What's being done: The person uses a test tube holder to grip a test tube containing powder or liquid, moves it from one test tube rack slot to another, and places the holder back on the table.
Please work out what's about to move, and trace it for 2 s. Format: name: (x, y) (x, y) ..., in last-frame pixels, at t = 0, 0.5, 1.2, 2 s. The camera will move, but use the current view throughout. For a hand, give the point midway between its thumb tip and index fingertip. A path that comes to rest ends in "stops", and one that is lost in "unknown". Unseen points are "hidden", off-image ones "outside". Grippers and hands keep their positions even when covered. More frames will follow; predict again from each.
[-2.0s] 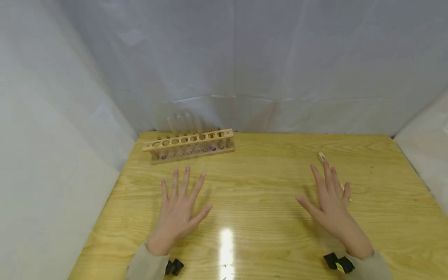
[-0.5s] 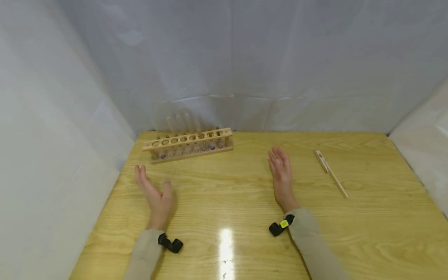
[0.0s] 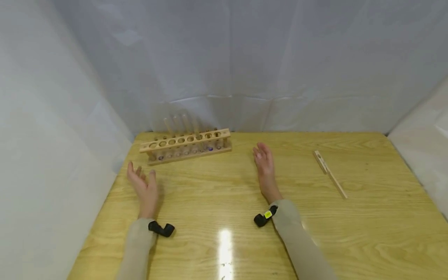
left hand: (138, 164) (142, 158) (148, 158) (149, 159)
right hand: (252, 148) (239, 146) (227, 148) (223, 149)

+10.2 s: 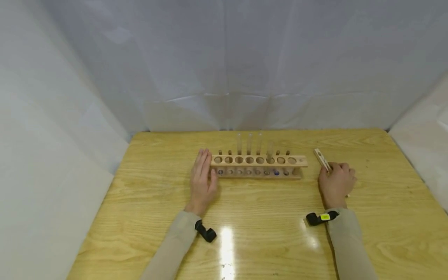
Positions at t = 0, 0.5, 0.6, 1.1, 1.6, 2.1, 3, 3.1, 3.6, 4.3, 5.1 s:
wooden test tube holder clamp: (326, 165) (328, 151) (329, 149) (327, 145) (328, 145) (322, 146) (305, 146) (303, 147) (292, 150) (289, 151) (285, 152)
right hand: (318, 164) (317, 151) (317, 148) (316, 145) (316, 146) (310, 147) (294, 150) (292, 150) (283, 153) (282, 152) (277, 153)

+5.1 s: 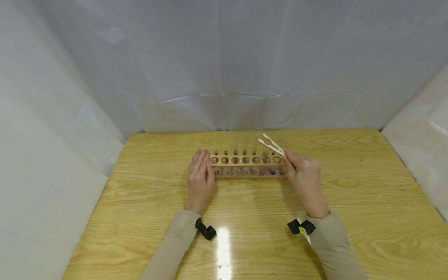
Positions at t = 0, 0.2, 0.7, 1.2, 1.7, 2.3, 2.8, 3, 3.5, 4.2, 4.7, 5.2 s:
glass test tube with contents: (265, 158) (265, 158) (265, 158) (266, 159) (266, 159) (265, 158) (266, 154) (266, 153) (265, 153) (267, 152) (268, 150) (269, 147)

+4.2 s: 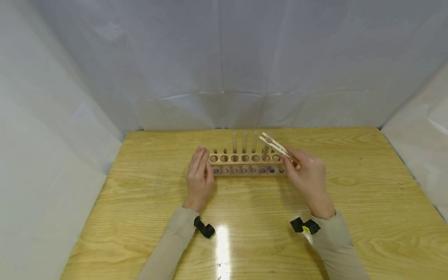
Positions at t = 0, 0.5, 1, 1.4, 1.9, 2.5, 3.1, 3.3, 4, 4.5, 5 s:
wooden test tube holder clamp: (281, 150) (285, 149) (287, 147) (281, 149) (278, 150) (278, 153) (275, 155) (274, 156) (273, 159) stops
glass test tube with contents: (266, 150) (268, 148) (268, 146) (263, 147) (261, 150) (260, 154) (258, 155) stops
right hand: (274, 152) (277, 151) (278, 150) (273, 151) (270, 152) (272, 155) (270, 157) (269, 158) (266, 162) stops

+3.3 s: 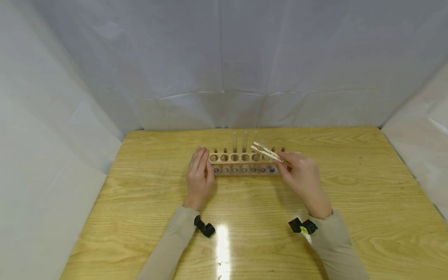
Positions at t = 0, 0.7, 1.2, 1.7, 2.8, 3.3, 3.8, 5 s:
wooden test tube holder clamp: (274, 156) (273, 159) (272, 159) (272, 158) (275, 154) (275, 155) (276, 154) (294, 145)
right hand: (269, 158) (266, 161) (265, 162) (265, 162) (268, 156) (268, 156) (268, 156) (285, 147)

